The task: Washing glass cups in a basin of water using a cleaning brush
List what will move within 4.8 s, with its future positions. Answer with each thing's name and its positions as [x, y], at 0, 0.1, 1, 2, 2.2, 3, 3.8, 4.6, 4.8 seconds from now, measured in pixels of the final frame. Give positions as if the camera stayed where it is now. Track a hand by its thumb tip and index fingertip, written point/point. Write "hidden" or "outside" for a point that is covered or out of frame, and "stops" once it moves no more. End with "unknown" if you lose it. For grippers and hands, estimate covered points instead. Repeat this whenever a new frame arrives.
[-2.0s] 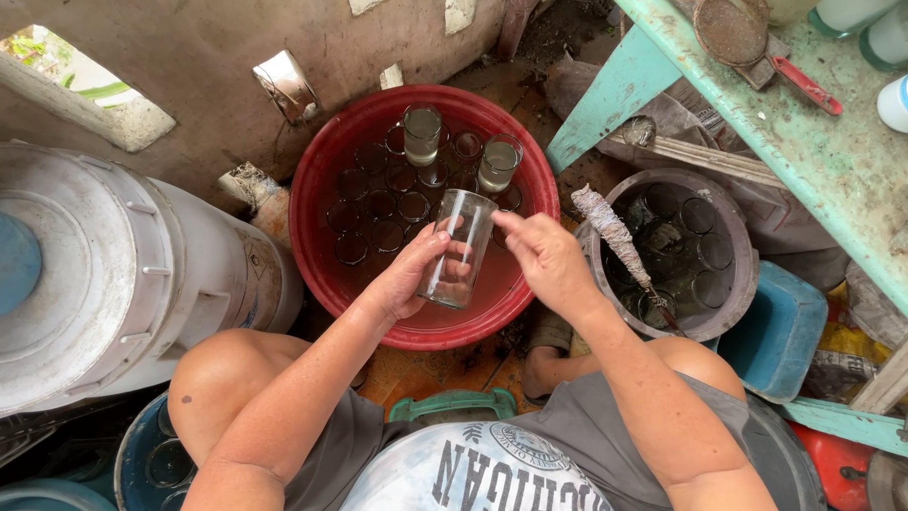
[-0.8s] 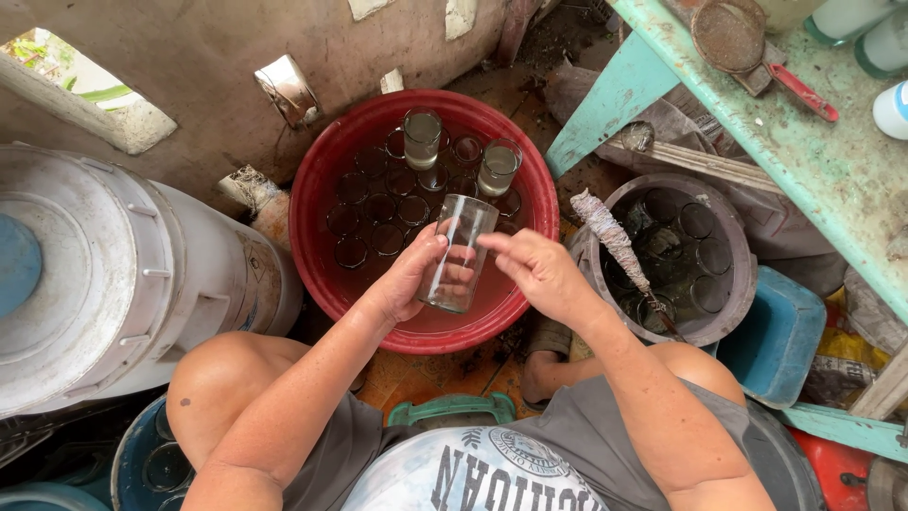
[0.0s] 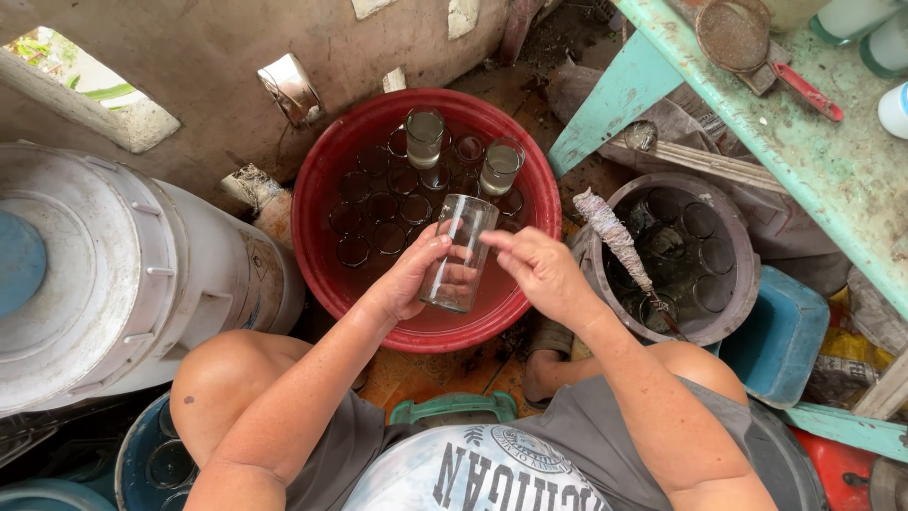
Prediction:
right hand: [504, 251]/[490, 240] [512, 239]/[500, 231] [506, 250]/[487, 234] [513, 241]/[499, 224] [509, 248]/[492, 231] [507, 248]/[492, 230] [512, 242]/[499, 227] [514, 241]/[499, 222] [495, 266]/[475, 252]

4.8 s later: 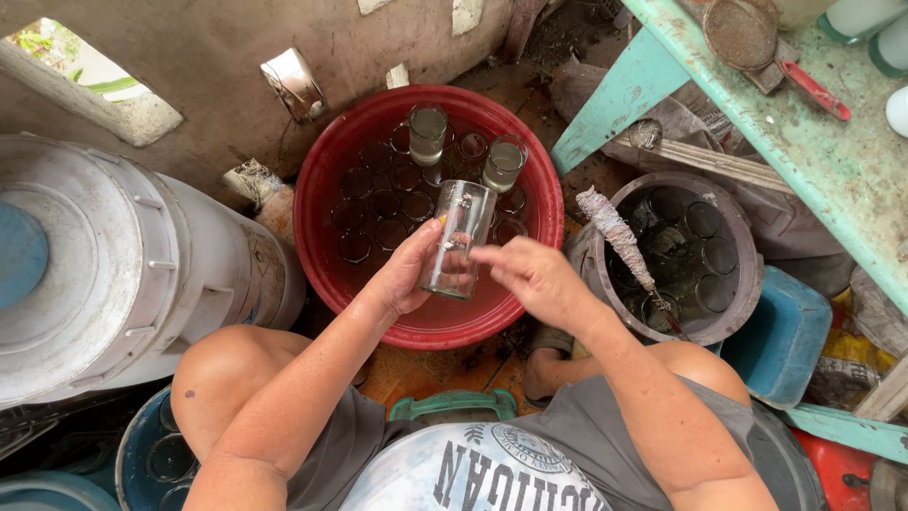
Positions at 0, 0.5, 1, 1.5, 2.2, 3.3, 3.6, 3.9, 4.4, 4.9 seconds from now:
left hand: [440, 225]/[455, 216] [444, 225]/[454, 210] [446, 230]/[455, 207] [445, 230]/[456, 206] [451, 235]/[458, 208] [456, 236]/[457, 208] [456, 235]/[460, 211] [453, 233]/[460, 210] [443, 226]/[451, 209] [439, 224]/[452, 206]
right hand: [498, 264]/[477, 249] [501, 263]/[480, 248] [508, 243]/[490, 222] [508, 248]/[490, 229] [505, 252]/[489, 236] [510, 248]/[492, 231] [515, 241]/[496, 222] [517, 244]/[499, 225] [496, 267]/[474, 251] [491, 268]/[468, 256]

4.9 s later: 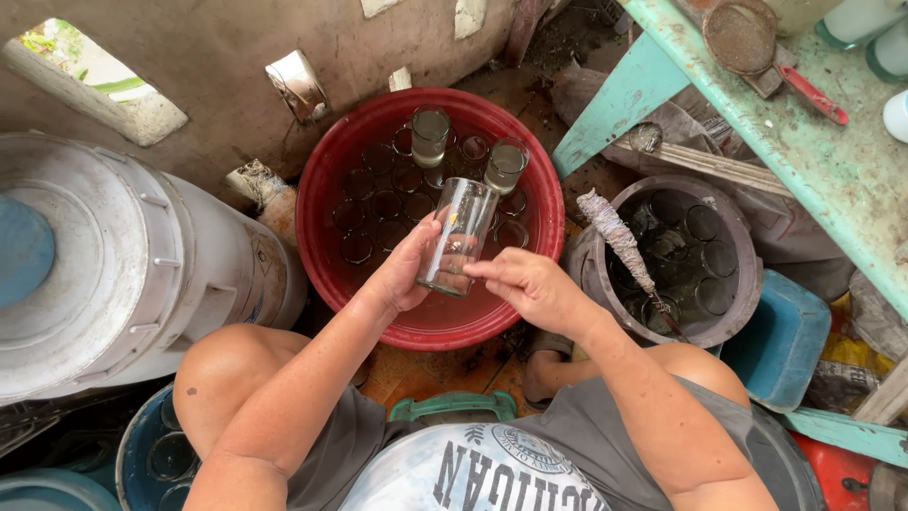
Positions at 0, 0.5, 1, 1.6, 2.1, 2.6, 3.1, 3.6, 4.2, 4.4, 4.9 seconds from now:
left hand: [441, 225]/[454, 208] [445, 224]/[454, 204] [446, 224]/[453, 203] [448, 225]/[452, 201] [452, 229]/[456, 200] [456, 234]/[458, 200] [460, 236]/[459, 201] [458, 235]/[458, 202] [447, 230]/[453, 200] stops
right hand: [493, 269]/[470, 257] [500, 264]/[477, 249] [504, 254]/[485, 239] [508, 249]/[490, 232] [512, 242]/[495, 221] [514, 241]/[497, 220] [516, 241]/[498, 221] [514, 242]/[497, 226] [508, 251]/[490, 235] [506, 254]/[486, 237] [500, 260]/[480, 245]

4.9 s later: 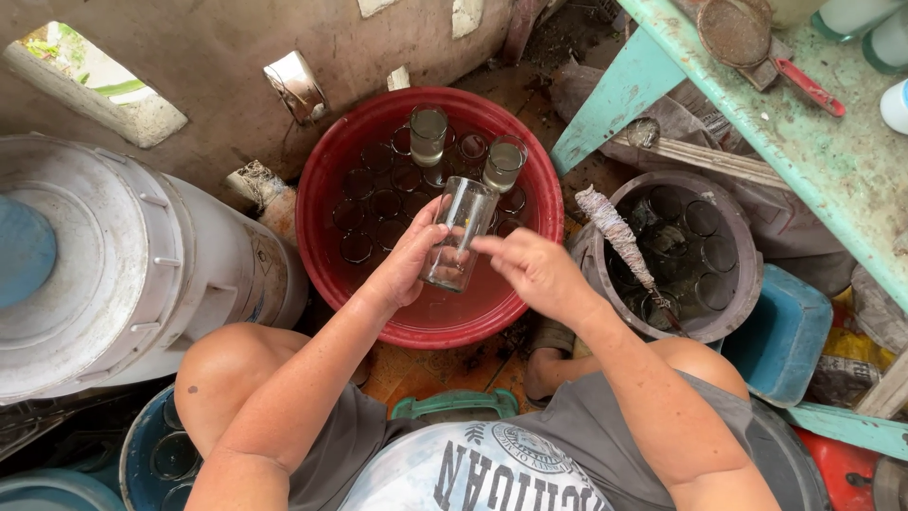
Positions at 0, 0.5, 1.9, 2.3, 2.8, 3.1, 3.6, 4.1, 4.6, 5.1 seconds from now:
left hand: [446, 229]/[448, 196] [453, 231]/[451, 196] [456, 239]/[455, 204] [461, 243]/[456, 206] [462, 241]/[458, 209] [452, 229]/[457, 206] [433, 219]/[451, 205] [420, 212]/[450, 206] [435, 215]/[451, 204] [430, 210]/[454, 207]
right hand: [498, 257]/[478, 241] [503, 251]/[479, 236] [513, 234]/[494, 217] [505, 245]/[485, 229] [509, 239]/[488, 219] [496, 256]/[474, 241] [506, 242]/[486, 221] [489, 263]/[469, 248] [494, 255]/[471, 240] [497, 250]/[477, 236]

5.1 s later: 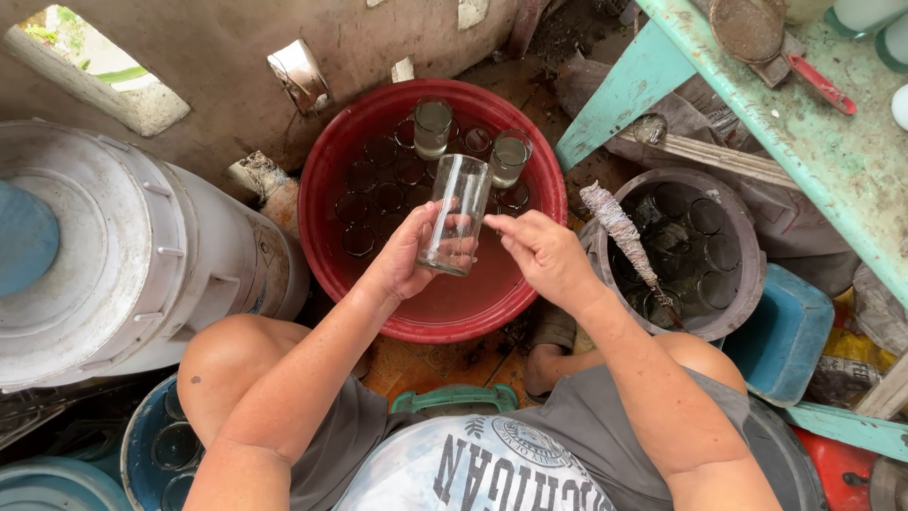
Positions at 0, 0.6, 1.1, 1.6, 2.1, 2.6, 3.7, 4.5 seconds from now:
clear drinking glass: [454, 214] [460, 220] [461, 225] [464, 226] [462, 221] [462, 222] [469, 225] [471, 228]
left hand: [434, 202]/[458, 199] [442, 211]/[456, 198] [444, 216]/[456, 197] [446, 218]/[457, 200] [442, 214]/[457, 198] [447, 217]/[458, 198] [461, 240]/[458, 193] [466, 244]/[459, 194]
right hand: [501, 243]/[481, 228] [515, 225]/[496, 204] [497, 247]/[479, 232] [512, 231]/[492, 214] [511, 229]/[493, 210] [502, 248]/[480, 231] [525, 220]/[509, 198] [522, 225]/[504, 207]

